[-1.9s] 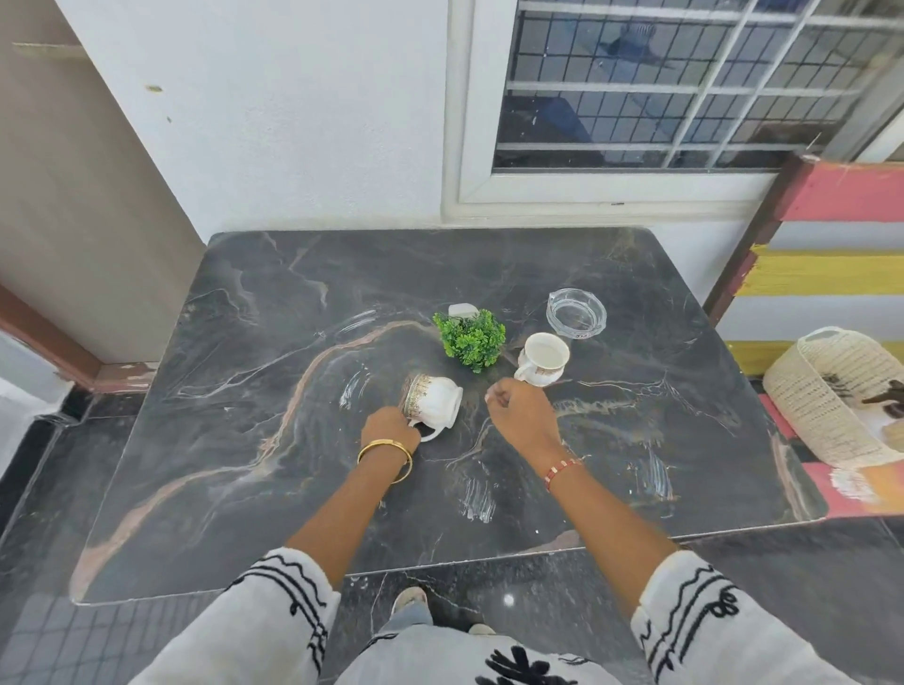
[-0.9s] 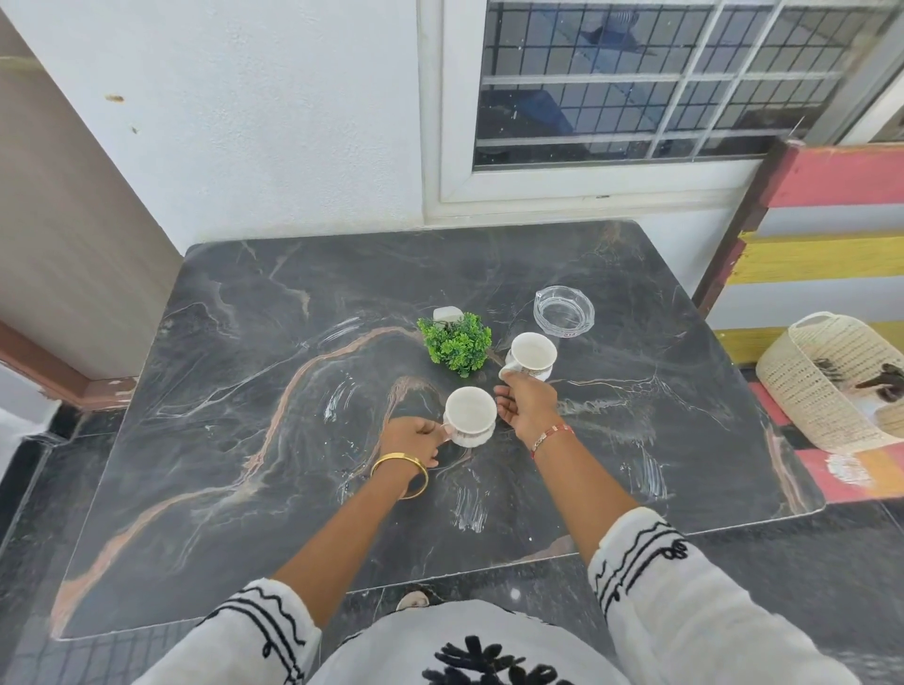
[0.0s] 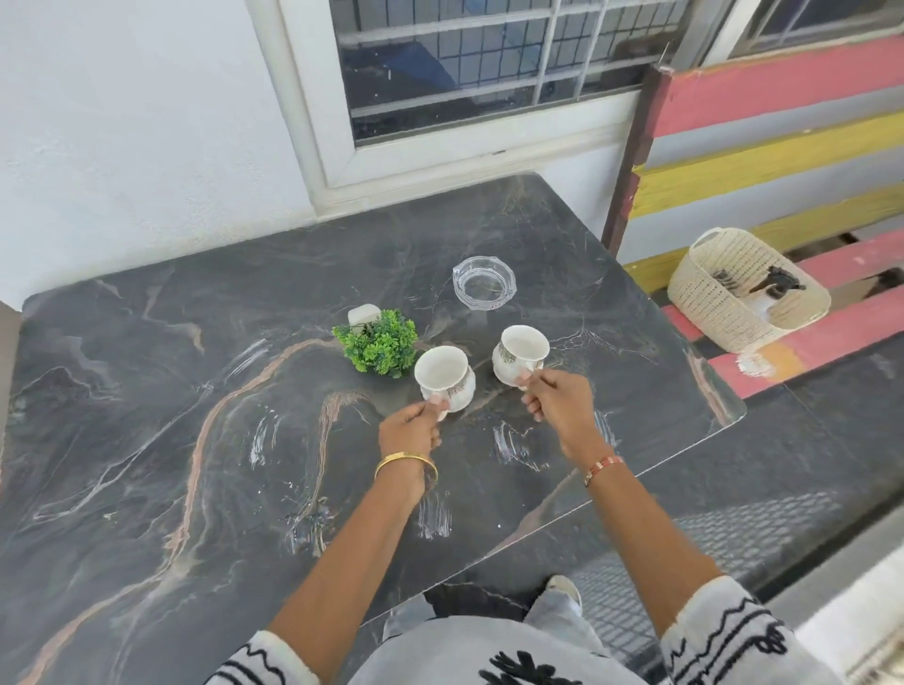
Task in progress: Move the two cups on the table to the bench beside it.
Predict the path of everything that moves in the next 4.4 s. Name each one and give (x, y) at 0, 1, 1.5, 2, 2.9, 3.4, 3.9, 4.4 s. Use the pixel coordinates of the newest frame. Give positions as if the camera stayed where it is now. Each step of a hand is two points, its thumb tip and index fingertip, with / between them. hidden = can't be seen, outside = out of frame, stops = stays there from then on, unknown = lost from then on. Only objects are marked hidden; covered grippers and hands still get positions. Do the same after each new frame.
white patterned cup: (445, 377) (825, 304) (848, 238) (839, 235) (780, 274) (788, 283) stops
white patterned cup: (520, 354) (870, 315) (901, 244) (873, 235) (809, 270) stops
left hand: (440, 401)/(442, 401) (828, 322)/(836, 322) (847, 248)/(860, 251) (846, 246)/(853, 243) (797, 280)/(789, 290) (819, 282)/(805, 289) (899, 249)/(882, 244) (881, 256)/(857, 248)
right hand: (526, 376)/(520, 389) (886, 336)/(877, 358) outside (888, 247)/(892, 259) (829, 281)/(832, 290) (846, 279)/(833, 277) (889, 240)/(871, 242) (872, 222)/(841, 213)

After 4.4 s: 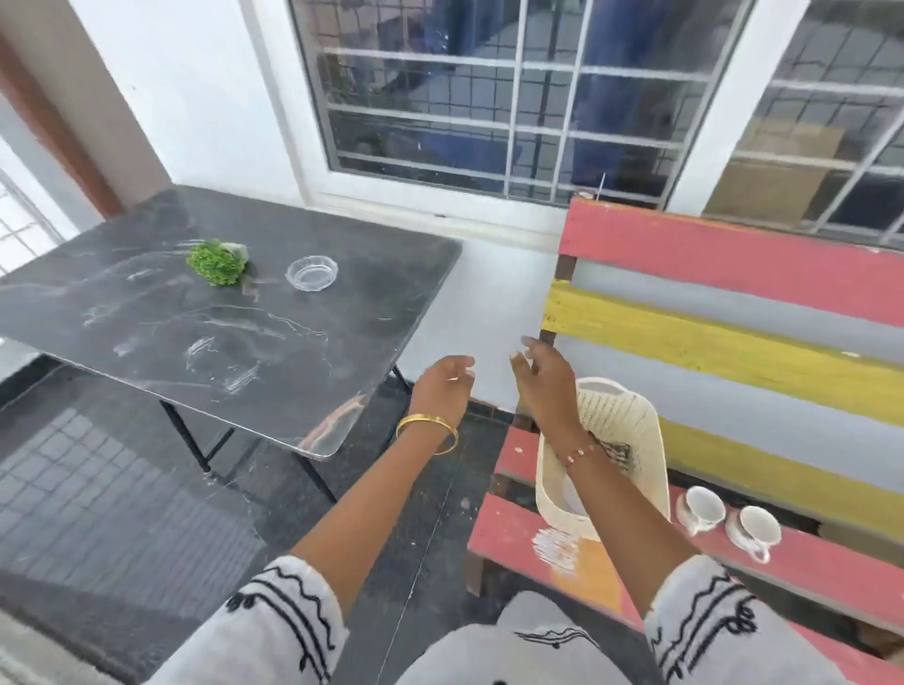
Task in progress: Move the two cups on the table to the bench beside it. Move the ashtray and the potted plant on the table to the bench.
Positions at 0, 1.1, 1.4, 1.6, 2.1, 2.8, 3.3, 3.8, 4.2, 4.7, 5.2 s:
clear glass ashtray: (312, 273) (312, 273) (308, 274) (312, 277) (274, 272) (267, 259) (256, 261) (263, 281) (278, 288) (335, 356) (497, 524)
small green potted plant: (218, 261) (218, 261) (218, 261) (218, 261) (208, 253) (230, 270) (236, 259) (244, 264) (247, 265) (317, 307) (468, 432)
left hand: (466, 374)/(475, 364) (282, 279)/(284, 276) (268, 275)/(276, 272) (264, 278)/(273, 273) (205, 263)/(211, 242) (198, 238)/(203, 248) (204, 272)/(191, 247) (236, 274)/(231, 261) (239, 274)/(236, 264) (308, 327)/(307, 305) (460, 480)/(462, 450)
right hand: (514, 353)/(520, 340) (315, 269)/(326, 271) (309, 274)/(319, 272) (307, 274)/(319, 274) (266, 269)/(279, 269) (258, 261)/(274, 262) (251, 264)/(267, 264) (263, 286)/(278, 285) (280, 299)/(292, 296) (347, 378)/(344, 373) (506, 555)/(517, 557)

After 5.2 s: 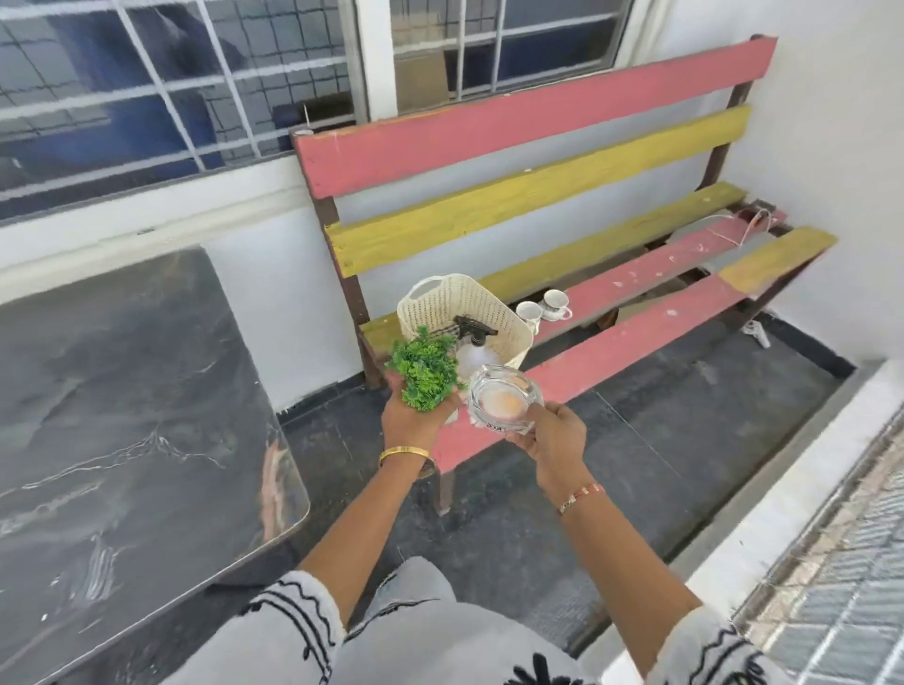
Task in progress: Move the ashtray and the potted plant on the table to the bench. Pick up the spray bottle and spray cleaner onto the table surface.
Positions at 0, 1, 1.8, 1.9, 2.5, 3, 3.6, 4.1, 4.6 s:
clear glass ashtray: (504, 400) (610, 348) (594, 358) (594, 357) (593, 345) (592, 338) (592, 329) (592, 329) hidden
small green potted plant: (425, 369) (571, 334) (572, 360) stops
white spray bottle with black trigger: (475, 350) (475, 350) (475, 350) (475, 350) (475, 350) (475, 350) (477, 357) (471, 329) (402, 281)
left hand: (464, 395)/(434, 383) (596, 340)/(573, 346) (583, 366)/(558, 358) (583, 367)/(558, 359) (573, 384)/(555, 363) (569, 352)/(559, 341) (469, 353)/(467, 344) (435, 335)/(438, 336) (381, 300)/(419, 286)
right hand: (525, 411)/(529, 407) (626, 353)/(630, 348) (615, 354)/(606, 350) (613, 352)/(607, 351) (600, 344)/(594, 342) (571, 316)/(562, 314) (484, 342)/(483, 338) (470, 296)/(475, 306) (407, 196)/(437, 201)

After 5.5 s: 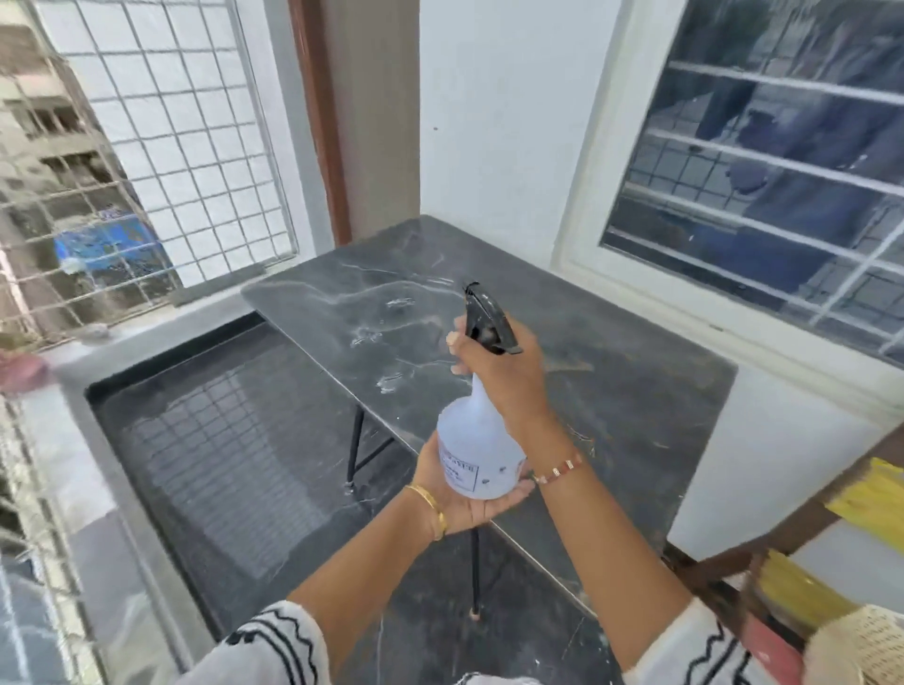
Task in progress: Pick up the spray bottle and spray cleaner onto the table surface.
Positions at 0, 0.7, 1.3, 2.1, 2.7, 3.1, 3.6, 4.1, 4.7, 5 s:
white spray bottle with black trigger: (480, 419) (375, 295) (348, 297) (370, 275) (378, 283) (386, 294) (413, 326) (444, 352) (501, 389) (531, 411)
left hand: (458, 414)/(522, 448) (351, 287)/(372, 304) (339, 245)/(341, 246) (356, 226)/(363, 232) (370, 224)/(377, 230) (380, 232)/(388, 238) (410, 248)/(417, 254) (434, 264)/(441, 272) (474, 300)/(482, 307) (508, 315)/(516, 325)
right hand: (451, 335)/(455, 326) (367, 236)/(364, 225) (350, 244)/(349, 236) (375, 223)/(370, 224) (393, 237)/(389, 233) (401, 247)/(405, 250) (434, 270)/(432, 270) (467, 283)/(465, 296) (530, 308)/(537, 326) (560, 331)/(559, 350)

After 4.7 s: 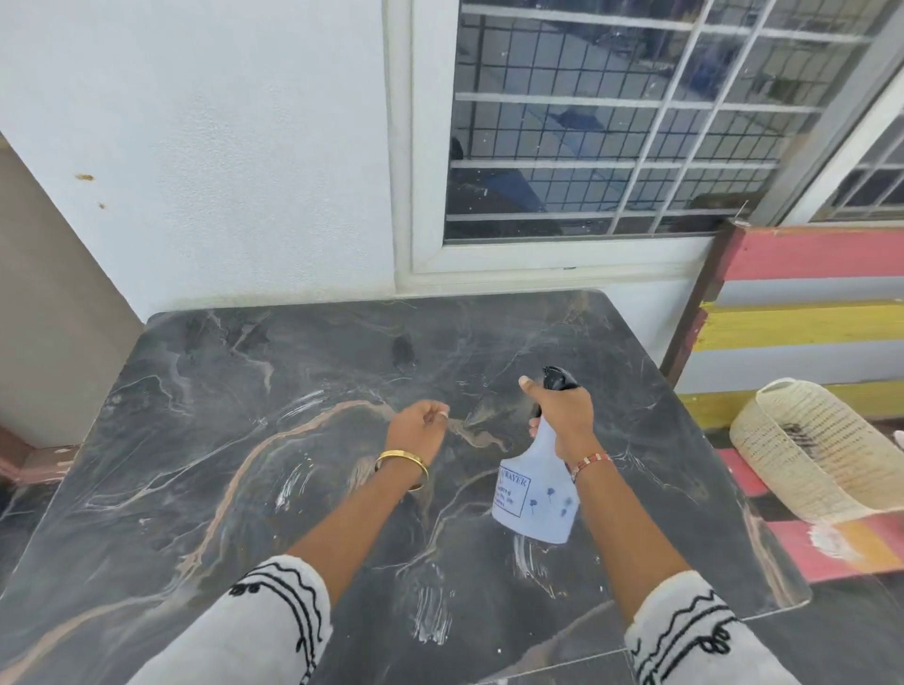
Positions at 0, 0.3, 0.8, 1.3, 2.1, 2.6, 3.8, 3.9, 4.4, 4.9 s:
white spray bottle with black trigger: (538, 480) (584, 475) (591, 475) (598, 474) (436, 574) (360, 654) outside outside outside (600, 665)
left hand: (439, 413)/(448, 411) (506, 405)/(513, 406) (528, 401)/(534, 399) (546, 408)/(549, 406) (318, 476)/(327, 471) (211, 550)/(228, 546) outside/(62, 660) (83, 678)/(98, 648) (305, 607)/(314, 584) (444, 559)/(448, 543)
right hand: (520, 380)/(539, 392) (565, 381)/(577, 400) (581, 380)/(593, 405) (600, 394)/(613, 413) (378, 500)/(396, 491) (306, 555)/(327, 559) outside outside (394, 620)/(430, 620) (529, 560)/(570, 555)

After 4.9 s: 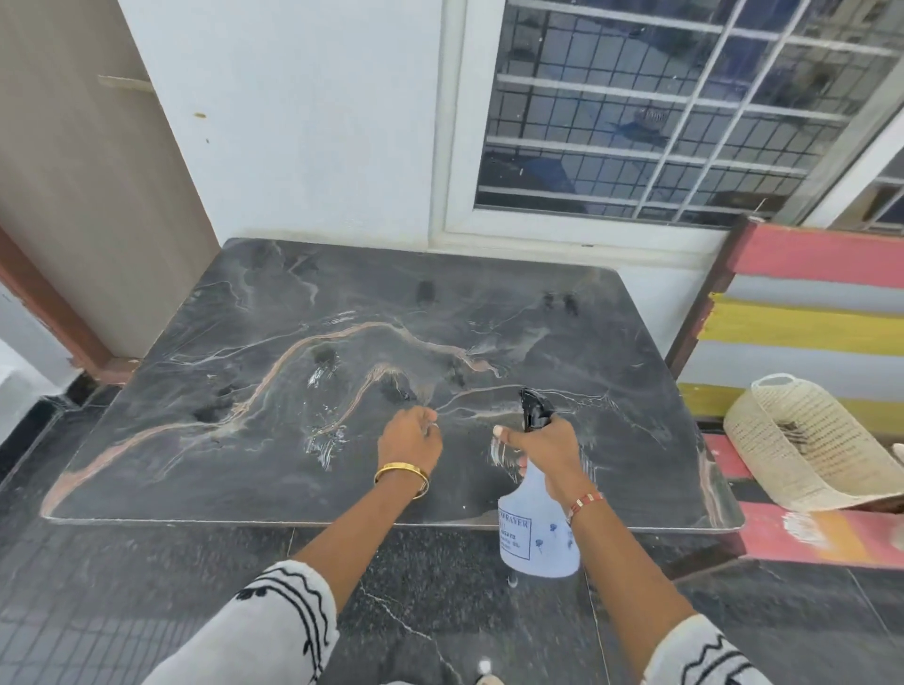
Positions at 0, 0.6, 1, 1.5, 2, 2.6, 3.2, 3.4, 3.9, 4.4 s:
white spray bottle with black trigger: (537, 510) (675, 538) (702, 591) (630, 622) (501, 615) (415, 605) (556, 602) (652, 602) outside outside
left hand: (430, 425)/(435, 418) (567, 435)/(573, 431) (587, 460)/(593, 456) (526, 478)/(534, 471) (384, 476)/(392, 466) (289, 492)/(298, 478) (471, 473)/(480, 466) (568, 491)/(576, 486) (798, 509)/(805, 507) (874, 464)/(873, 462)
right hand: (495, 431)/(528, 430) (647, 454)/(677, 462) (676, 494)/(698, 500) (592, 517)/(626, 524) (456, 530)/(480, 526) (358, 519)/(379, 518) (518, 501)/(537, 515) (633, 495)/(651, 520) outside outside

